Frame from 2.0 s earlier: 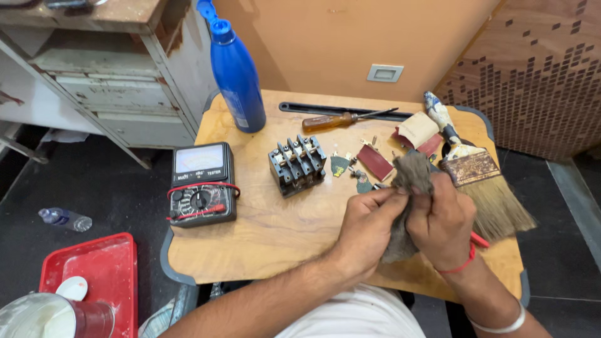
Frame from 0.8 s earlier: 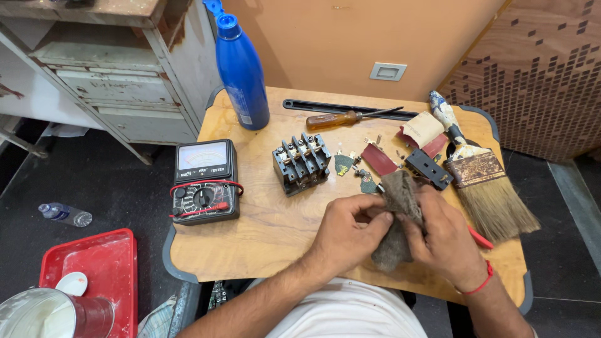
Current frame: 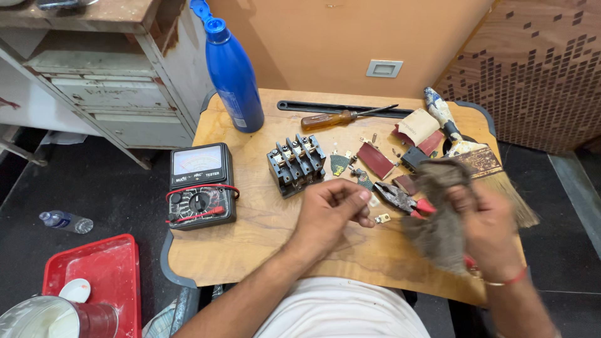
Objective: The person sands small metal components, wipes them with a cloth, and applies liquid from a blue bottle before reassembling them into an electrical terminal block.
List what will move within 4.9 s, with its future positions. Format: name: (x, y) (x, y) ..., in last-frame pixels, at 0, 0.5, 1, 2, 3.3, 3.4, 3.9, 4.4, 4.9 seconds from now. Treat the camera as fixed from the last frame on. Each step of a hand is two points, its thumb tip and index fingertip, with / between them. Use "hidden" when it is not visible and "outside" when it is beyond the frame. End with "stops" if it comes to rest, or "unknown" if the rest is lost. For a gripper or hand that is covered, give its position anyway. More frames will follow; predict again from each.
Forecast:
grey-brown cloth: (439, 214) (431, 254) stops
black electrical terminal block: (296, 164) (296, 164) (296, 164) (305, 183) (305, 172) stops
small metal screw with washer: hidden hidden hidden hidden (355, 172) (355, 172) (357, 164) (374, 188) (383, 202)
small metal contact plate: hidden (379, 191) (371, 199) (319, 165) hidden hidden hidden hidden hidden
left hand: (367, 194)/(371, 197) (371, 204)/(375, 190) (335, 200)/(352, 168) (309, 222)/(291, 150) (303, 202)/(292, 136) (309, 209)/(299, 132) (319, 193)/(303, 134) (364, 198)/(368, 176) (388, 218)/(391, 189)
right hand: (452, 191)/(440, 181) (433, 207)/(415, 215) (386, 195)/(378, 199) (332, 163)/(332, 168) (403, 165)/(402, 159) (384, 178)/(384, 170) (365, 170)/(364, 161) (384, 188)/(391, 169) (396, 202)/(417, 191)

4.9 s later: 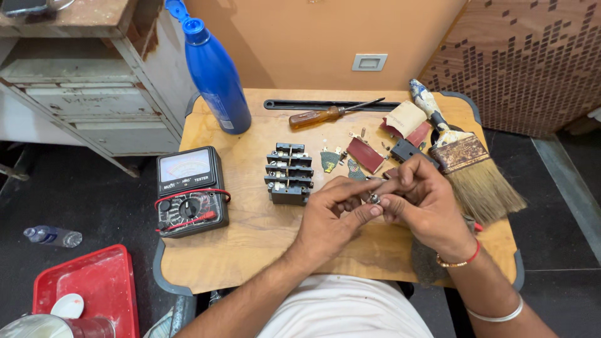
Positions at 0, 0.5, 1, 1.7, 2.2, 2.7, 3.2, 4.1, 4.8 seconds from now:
grey-brown cloth: (427, 261) (427, 261) (436, 218) (414, 180) (444, 234) (457, 235) stops
folded red sandpaper piece: (365, 155) (365, 155) (365, 155) (365, 155) (365, 155) (365, 155) (365, 155) (446, 156) (373, 189)
small metal screw with washer: (374, 198) (379, 193) (390, 197) (396, 221) (360, 207) (365, 215) (369, 232) (361, 208) (361, 202)
left hand: (380, 213)/(380, 184) (376, 206)/(380, 196) (387, 210)/(388, 196) (389, 224)/(396, 213) (362, 216)/(361, 199) (361, 224)/(360, 207) (359, 235)/(363, 227) (359, 214)/(357, 206) (368, 205)/(367, 199)
right hand: (386, 197)/(407, 184) (399, 196)/(417, 196) (435, 208)/(436, 184) (427, 147)/(433, 140) (421, 204)/(429, 180) (372, 225)/(368, 217) (372, 235)/(372, 232) (450, 161)/(441, 153) (384, 186)/(374, 164)

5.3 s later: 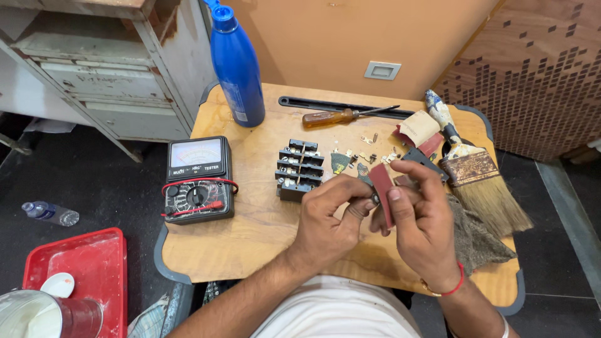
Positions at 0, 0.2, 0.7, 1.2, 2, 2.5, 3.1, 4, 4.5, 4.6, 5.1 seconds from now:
folded red sandpaper piece: (383, 192) (385, 198) (382, 203) (383, 196) (401, 203) (394, 190) (392, 195) (389, 199) (388, 190) (384, 210) (395, 188)
small metal screw with washer: (376, 199) (376, 199) (377, 199) (380, 198) (387, 196) (386, 196) (386, 196) (387, 208) (387, 214) (387, 211) (388, 199)
left hand: (367, 201)/(369, 198) (369, 201)/(371, 197) (374, 201)/(369, 200) (370, 204)/(375, 205) (379, 191)/(377, 196) (379, 200)/(386, 201) (380, 198)/(383, 199) (380, 197)/(380, 201) (382, 203)/(381, 206) (379, 201)/(375, 204) (381, 206)/(380, 205)
right hand: (393, 196)/(394, 173) (393, 200)/(391, 169) (395, 186)/(391, 181) (400, 181)/(402, 175) (411, 185)/(413, 176) (408, 180)/(413, 179) (406, 177)/(410, 179) (399, 181)/(403, 181) (399, 182)/(402, 185) (398, 183)/(402, 186) (402, 172)/(406, 174)

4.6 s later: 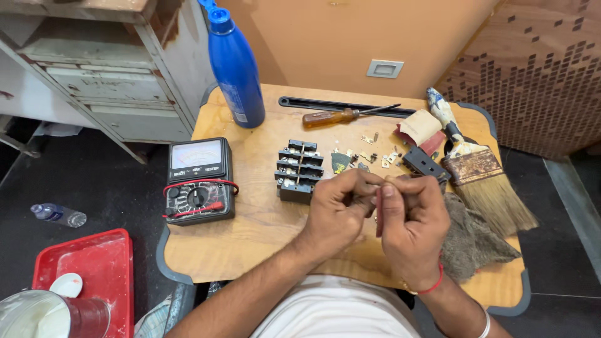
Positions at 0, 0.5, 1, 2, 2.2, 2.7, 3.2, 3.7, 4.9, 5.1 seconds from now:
folded red sandpaper piece: (379, 208) (390, 186) (390, 216) (390, 192) (385, 207) (388, 213) (391, 201) (382, 192) (396, 187) (387, 164)
small metal screw with washer: (383, 208) (384, 197) hidden hidden (391, 187) (384, 205) (385, 204) hidden (376, 205) (373, 203)
left hand: (375, 199)/(370, 202) (377, 204)/(376, 203) (369, 209)/(378, 207) (370, 209)/(380, 204) (374, 199)/(380, 195) (384, 213)/(367, 211) (384, 213)/(376, 211) (385, 212)/(373, 214) (370, 210)/(358, 203) (366, 211)/(358, 202)
right hand: (394, 181)/(397, 184) (397, 170)/(402, 172) (402, 189)/(403, 184) (399, 181)/(408, 184) (398, 185)/(406, 190) (406, 187)/(411, 193) (401, 186)/(410, 189) (391, 186)/(399, 185) (410, 171)/(405, 163) (392, 155)/(387, 146)

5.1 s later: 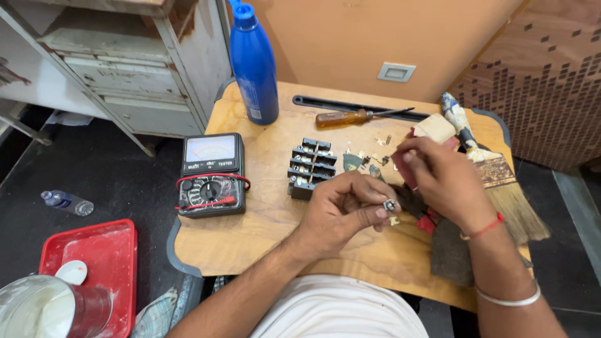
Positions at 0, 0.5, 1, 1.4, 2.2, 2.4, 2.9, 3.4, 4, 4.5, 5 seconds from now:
blue flip-top bottle: (254, 68) (254, 68) (237, 62) (355, 82) (426, 142) (427, 139) (428, 136) (427, 136) (427, 136) (427, 136) (422, 139)
folded red sandpaper piece: (404, 167) (394, 182) stops
small metal screw with washer: (390, 205) (334, 188) (291, 160) (323, 173) (368, 184) (369, 184) (368, 185) (369, 188) (369, 188) (369, 189) (375, 187)
left hand: (382, 212)/(374, 203) (327, 198)/(326, 182) (279, 165)/(294, 159) (312, 180)/(317, 171) (355, 192)/(360, 181) (356, 191)/(362, 180) (357, 192)/(360, 181) (359, 194)/(365, 183) (360, 194)/(367, 184) (360, 194)/(365, 184) (365, 192)/(365, 179)
right hand: (407, 160)/(402, 150) (311, 123)/(318, 79) (238, 92)/(253, 30) (352, 121)/(366, 45) (421, 171)/(405, 133) (428, 166)/(406, 135) (430, 168)/(407, 137) (435, 166)/(412, 138) (430, 171)/(409, 143) (432, 169)/(410, 140) (434, 168)/(415, 134)

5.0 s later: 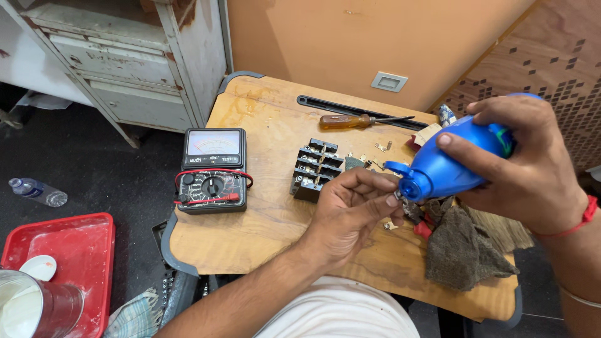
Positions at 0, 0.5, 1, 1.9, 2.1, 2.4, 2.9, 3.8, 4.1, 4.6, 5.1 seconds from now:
grey-brown cloth: (463, 251) (463, 251) (463, 251) (463, 251) (463, 251) (463, 251) (463, 251) (436, 217) (450, 214) (442, 244) (456, 205)
blue flip-top bottle: (463, 153) (467, 152) (467, 150) (365, 53) (302, 61) (287, 76) (296, 74) stops
small metal screw with washer: (399, 195) (399, 192) (398, 191) (383, 184) (386, 184) (386, 187) (390, 176) (417, 199) (426, 207) hidden hidden
left hand: (389, 199)/(389, 186) (388, 200)/(384, 186) (388, 200)/(384, 185) (373, 186)/(382, 174) (375, 189)/(378, 170) (378, 194)/(378, 171) (382, 182)/(394, 168) (400, 208)/(390, 168) (412, 212)/(392, 188) (410, 223)/(407, 181) (410, 268)/(446, 228)
right hand: (451, 179)/(444, 146) (454, 175)/(446, 149) (458, 174)/(447, 146) (344, 86)/(382, 15) (296, 92)/(315, 23) (281, 105)/(298, 38) (451, 251)/(460, 215) (409, 167)/(416, 170) (461, 139)/(453, 136) (434, 190)/(427, 178) (454, 150)/(436, 155)

